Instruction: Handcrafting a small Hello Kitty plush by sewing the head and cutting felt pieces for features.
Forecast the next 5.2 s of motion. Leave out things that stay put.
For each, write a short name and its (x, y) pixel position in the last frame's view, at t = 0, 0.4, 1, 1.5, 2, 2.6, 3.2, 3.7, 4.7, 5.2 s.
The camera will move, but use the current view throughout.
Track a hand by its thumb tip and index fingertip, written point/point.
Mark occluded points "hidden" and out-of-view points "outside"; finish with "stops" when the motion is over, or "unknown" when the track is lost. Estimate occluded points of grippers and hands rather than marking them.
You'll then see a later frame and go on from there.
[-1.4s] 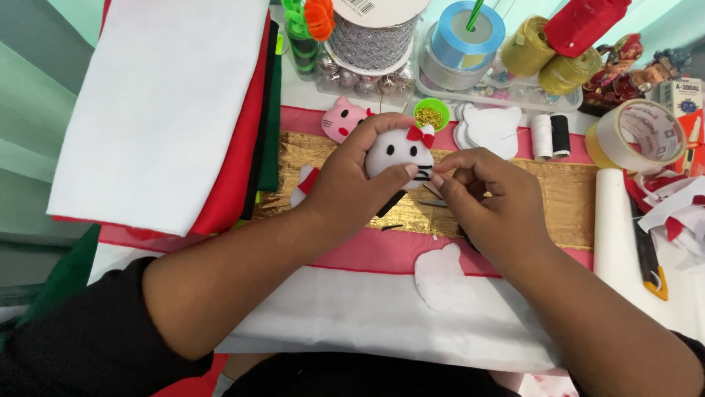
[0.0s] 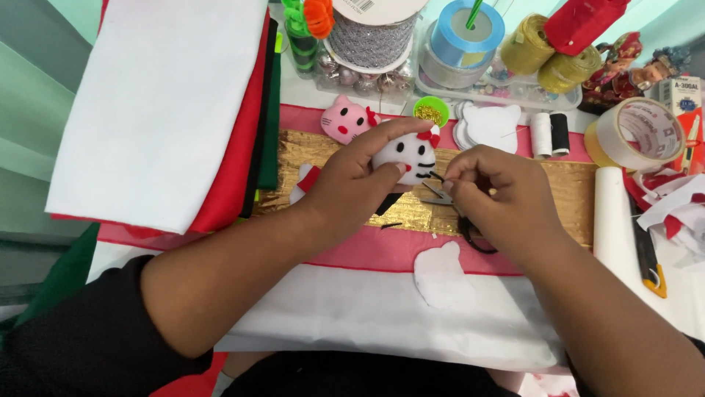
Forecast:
white Hello Kitty plush head: (405, 158) (392, 146) (397, 144) (399, 148) (413, 159) (414, 156) (416, 157) (419, 176) (407, 176) (407, 176)
black felt whisker strip: (436, 176) (426, 219) stops
black felt whisker strip: (426, 165) (415, 151) (419, 146) (417, 151) (430, 167) (431, 163) (434, 162) hidden hidden (433, 181)
left hand: (401, 169)/(431, 126) (389, 156)/(421, 121) (394, 151)/(419, 127) (392, 152)/(420, 128) (402, 168)/(432, 149) (405, 164)/(428, 144) (409, 164)/(425, 140) (412, 194)/(432, 150) (426, 196)/(428, 183) (423, 179)/(422, 182)
right hand: (462, 185)/(449, 188) (444, 222)/(444, 223) (413, 215)/(412, 213) (443, 190)/(432, 191) (444, 174)/(441, 163) (463, 171)/(459, 161) (434, 182)/(441, 156) (435, 186)/(445, 184) (438, 193)/(442, 185) (469, 210)/(462, 186)

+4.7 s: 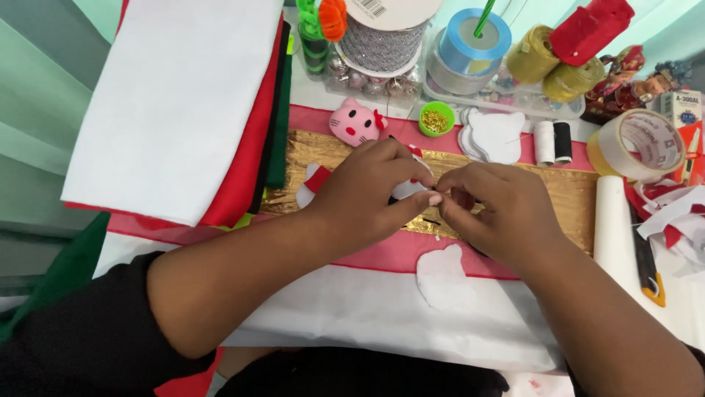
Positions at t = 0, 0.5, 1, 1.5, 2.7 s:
black felt whisker strip: hidden (437, 184) (431, 162) (439, 183) (432, 192)
left hand: (430, 198)/(432, 185) (427, 180)/(426, 184) (418, 158)/(416, 167) (426, 180)/(426, 183) (408, 172)/(409, 175)
right hand: (441, 195)/(445, 188) (471, 213)/(465, 190) (480, 207)/(478, 192) (450, 191)/(444, 185) (449, 196)/(442, 195)

